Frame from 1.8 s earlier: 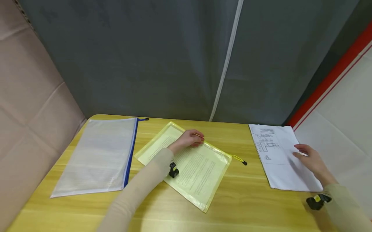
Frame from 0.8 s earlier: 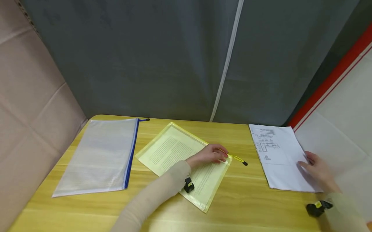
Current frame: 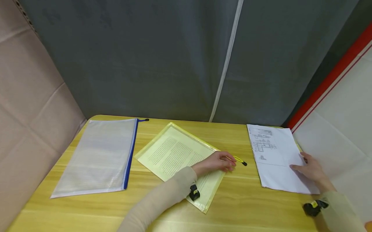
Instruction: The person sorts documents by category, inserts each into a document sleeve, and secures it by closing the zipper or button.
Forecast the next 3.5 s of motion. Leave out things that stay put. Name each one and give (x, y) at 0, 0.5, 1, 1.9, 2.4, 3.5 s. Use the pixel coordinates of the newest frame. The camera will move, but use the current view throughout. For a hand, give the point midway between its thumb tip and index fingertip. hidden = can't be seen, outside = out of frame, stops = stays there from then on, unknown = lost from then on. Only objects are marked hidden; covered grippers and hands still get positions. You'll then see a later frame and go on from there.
white paper with technical drawing: (279, 158) (276, 159) (276, 160) (278, 155) (270, 155) (248, 151)
left hand: (235, 165) (239, 167) (245, 164) (246, 150) (242, 144) (220, 142)
right hand: (299, 159) (303, 162) (302, 161) (301, 159) (294, 157) (274, 150)

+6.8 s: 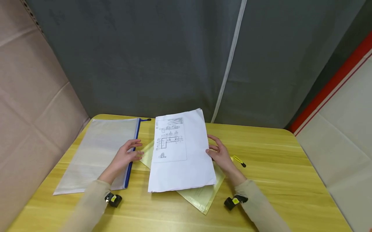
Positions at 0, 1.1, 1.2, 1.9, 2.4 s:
clear mesh pouch with blue zipper: (103, 155) (107, 149) (107, 149) (103, 151) (111, 151)
left hand: (138, 147) (134, 148) (133, 148) (126, 146) (135, 147)

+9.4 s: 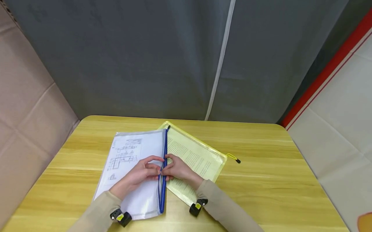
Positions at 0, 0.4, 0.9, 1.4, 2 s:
left hand: (160, 168) (161, 171) (164, 172) (163, 160) (161, 139)
right hand: (162, 166) (166, 169) (170, 170) stops

